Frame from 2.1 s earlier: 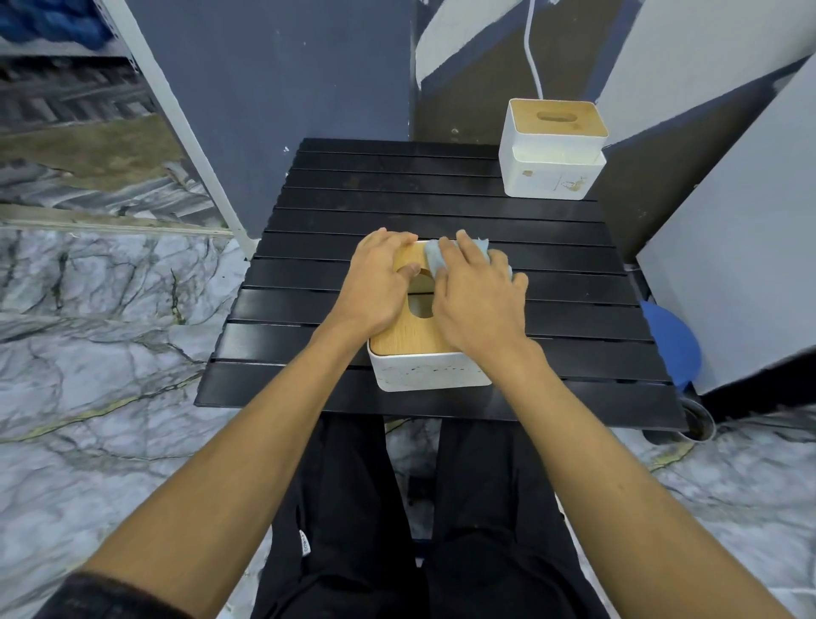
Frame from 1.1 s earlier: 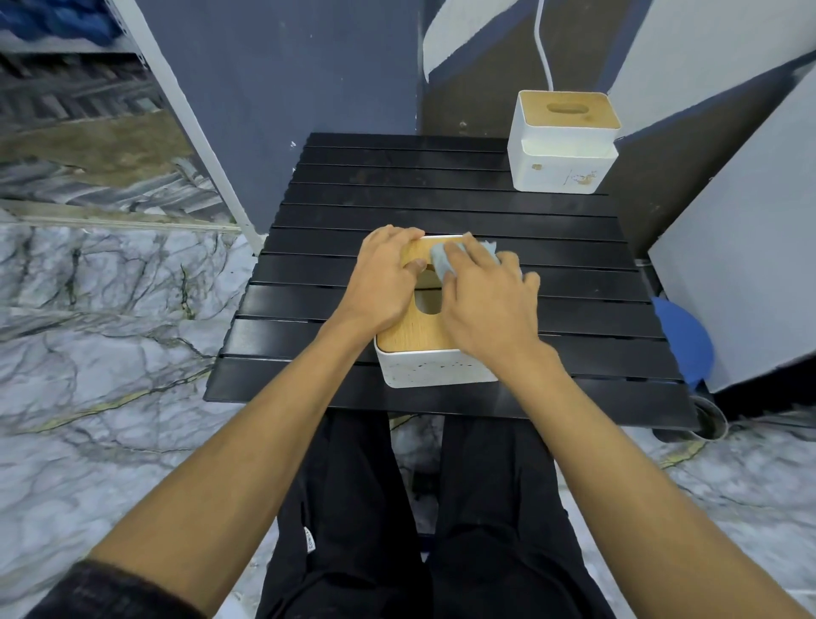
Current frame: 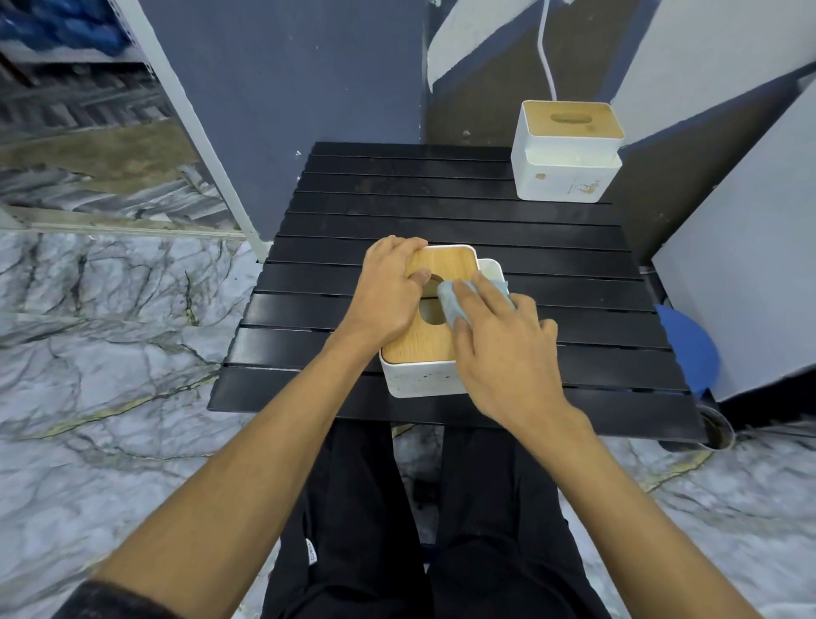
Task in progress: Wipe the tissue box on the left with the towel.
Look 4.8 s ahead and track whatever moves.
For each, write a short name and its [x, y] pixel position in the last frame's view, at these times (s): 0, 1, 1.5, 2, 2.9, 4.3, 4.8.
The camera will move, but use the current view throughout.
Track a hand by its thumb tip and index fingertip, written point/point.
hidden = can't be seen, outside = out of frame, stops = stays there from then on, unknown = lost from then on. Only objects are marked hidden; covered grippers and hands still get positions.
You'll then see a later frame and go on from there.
white tissue box with wooden lid: [436, 322] [443, 326] [443, 324] [431, 306] [450, 328] [437, 324] [434, 328]
light blue towel: [464, 297] [461, 309] [493, 279] [497, 274] [619, 257] [470, 339] [459, 329]
left hand: [423, 265]/[421, 236] [426, 274]/[434, 242] [471, 282]/[460, 281] [466, 259]/[457, 229] [420, 287]/[415, 248] [406, 271]/[414, 247] [400, 268]/[408, 246]
right hand: [463, 318]/[461, 284] [469, 320]/[462, 288] [505, 286]/[488, 258] [509, 281]/[495, 249] [639, 255]/[640, 205] [469, 359]/[452, 316] [457, 345]/[442, 305]

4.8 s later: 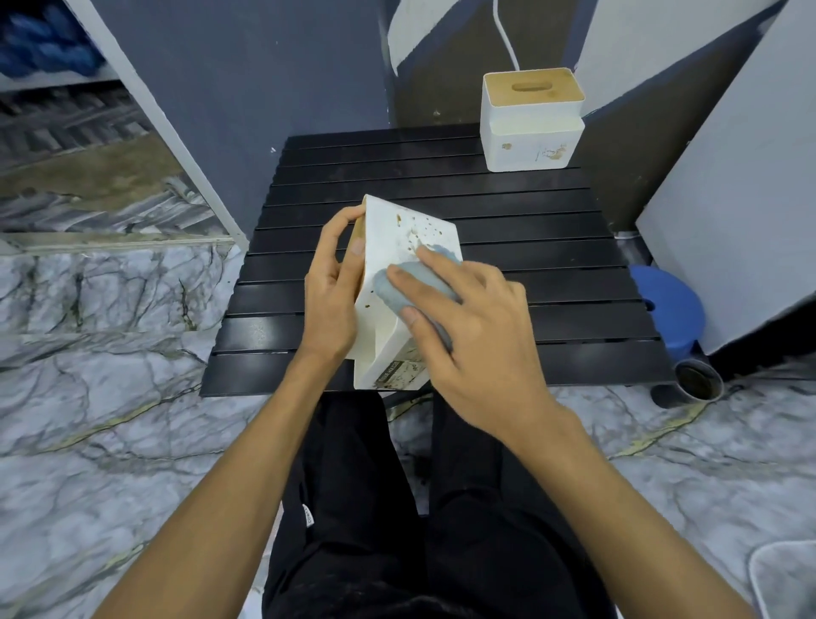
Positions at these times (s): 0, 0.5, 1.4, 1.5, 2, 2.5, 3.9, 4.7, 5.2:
white tissue box with wooden lid: [399, 294] [392, 298] [409, 296] [405, 296] [410, 298] stops
light blue towel: [413, 286] [414, 280] [435, 271] [420, 283] [428, 281] [440, 277] [421, 261] [420, 271] [434, 265]
left hand: [360, 238]/[367, 217] [361, 220]/[374, 207] [386, 217]/[399, 206] [385, 215]/[398, 207] [393, 221]/[405, 208] [405, 218]/[417, 202] [390, 217]/[406, 200] [400, 214]/[412, 201] [404, 218]/[418, 200]
right hand: [410, 299]/[397, 266] [409, 298]/[402, 262] [436, 281]/[425, 245] [419, 300]/[405, 261] [423, 299]/[418, 254] [444, 287]/[439, 250] [422, 275]/[416, 236] [419, 286]/[414, 248] [437, 276]/[429, 243]

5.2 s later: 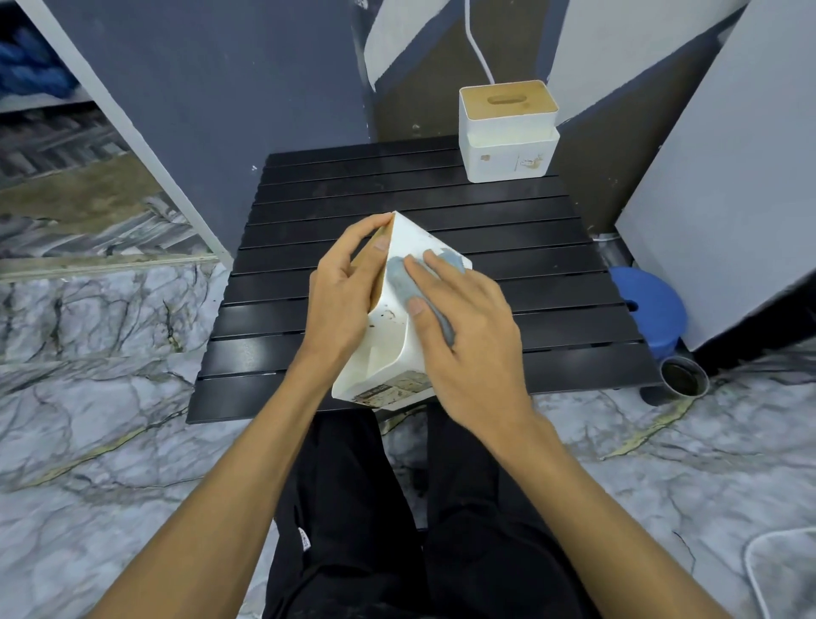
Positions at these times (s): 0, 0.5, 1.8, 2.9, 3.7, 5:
white tissue box with wooden lid: [398, 314] [401, 312] [396, 314] [351, 316] [356, 298] [354, 300]
light blue towel: [418, 283] [426, 267] [419, 229] [367, 246] [381, 314] [381, 312]
left hand: [386, 237]/[400, 218] [387, 234]/[399, 216] [375, 236]/[388, 218] [342, 232]/[354, 247] [318, 250]/[324, 236] [322, 249]/[331, 237]
right hand: [421, 294]/[412, 261] [432, 274]/[423, 243] [426, 231]/[413, 206] [359, 267]/[353, 235] [389, 330]/[376, 293] [379, 332]/[372, 296]

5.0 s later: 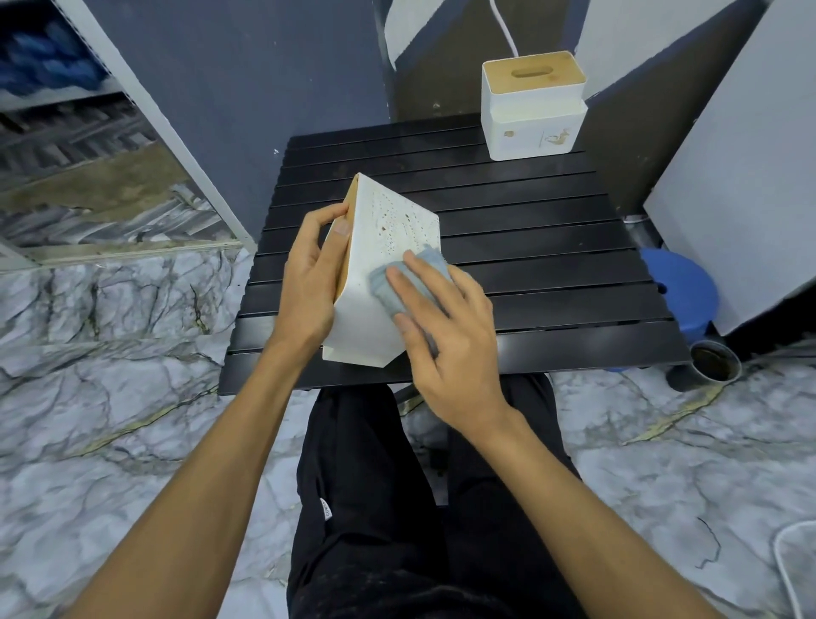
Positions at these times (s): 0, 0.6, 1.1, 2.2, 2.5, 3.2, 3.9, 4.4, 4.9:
light blue towel: [405, 283] [391, 263] [392, 258] [414, 258] [386, 262] [414, 250] [383, 271] [371, 263] [391, 254]
right hand: [404, 302]/[396, 268] [393, 277]/[386, 243] [397, 272]/[389, 239] [423, 263]/[409, 236] [392, 274]/[378, 243] [425, 256]/[411, 229] [385, 292]/[370, 258] [374, 280]/[361, 247] [390, 273]/[380, 238]

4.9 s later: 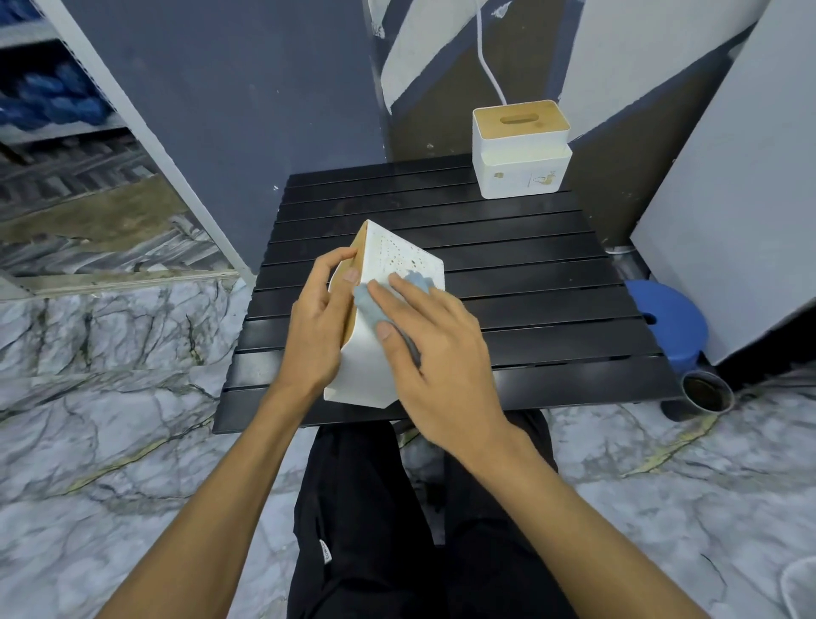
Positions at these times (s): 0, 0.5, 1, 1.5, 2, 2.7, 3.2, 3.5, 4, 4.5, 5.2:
white tissue box with wooden lid: [380, 314] [381, 314] [370, 313] [345, 316] [357, 305] [369, 305] [382, 306] [383, 310] [387, 310] [378, 307] [358, 332]
light blue towel: [388, 299] [391, 294] [391, 279] [365, 290] [392, 282] [389, 303] [400, 304] [416, 272] [415, 272] [400, 287] [391, 301]
left hand: [352, 267]/[363, 253] [357, 269]/[368, 254] [337, 264]/[344, 247] [331, 245]/[332, 228] [319, 246]/[332, 218] [329, 252]/[344, 223] [347, 250]/[359, 222] [353, 250]/[363, 222] [356, 255]/[370, 224] [343, 256]/[356, 223] [310, 283]/[320, 255]
right hand: [387, 318]/[377, 283] [397, 307]/[382, 277] [397, 288]/[385, 261] [366, 306]/[358, 275] [393, 297]/[387, 268] [377, 330]/[375, 289] [385, 332]/[385, 288] [408, 292]/[403, 254] [409, 293]/[404, 258] [392, 311]/[385, 274] [375, 332]/[368, 295]

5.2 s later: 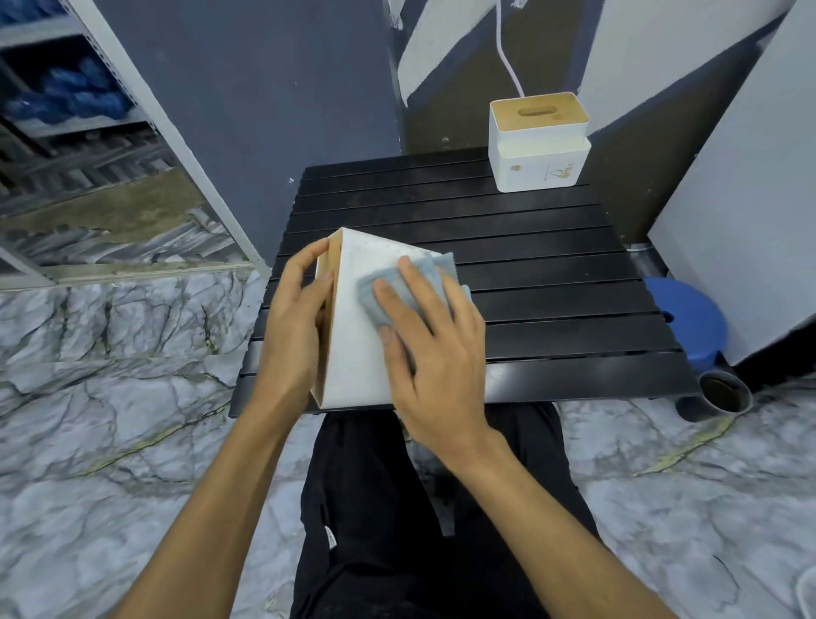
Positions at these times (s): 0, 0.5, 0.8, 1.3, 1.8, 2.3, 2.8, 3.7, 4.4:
white tissue box with wooden lid: [375, 319] [365, 322] [376, 312] [383, 303] [390, 305] [383, 310] [375, 306] stops
light blue towel: [408, 288] [378, 267] [400, 273] [405, 273] [433, 262] [430, 256] [426, 327] [421, 306] [389, 309]
left hand: [328, 269]/[339, 242] [307, 252]/[317, 247] [321, 235]/[332, 236] [333, 228]/[342, 240] [350, 232]/[356, 247] [352, 244]/[353, 247] [351, 258]/[346, 241] [346, 266]/[350, 247] [344, 268]/[349, 247]
right hand: [392, 319]/[386, 282] [359, 296]/[353, 255] [379, 302]/[374, 261] [381, 296]/[384, 256] [407, 283]/[410, 244] [420, 273]/[418, 239] [418, 347]/[412, 315] [421, 321]/[414, 290] [376, 329]/[370, 297]

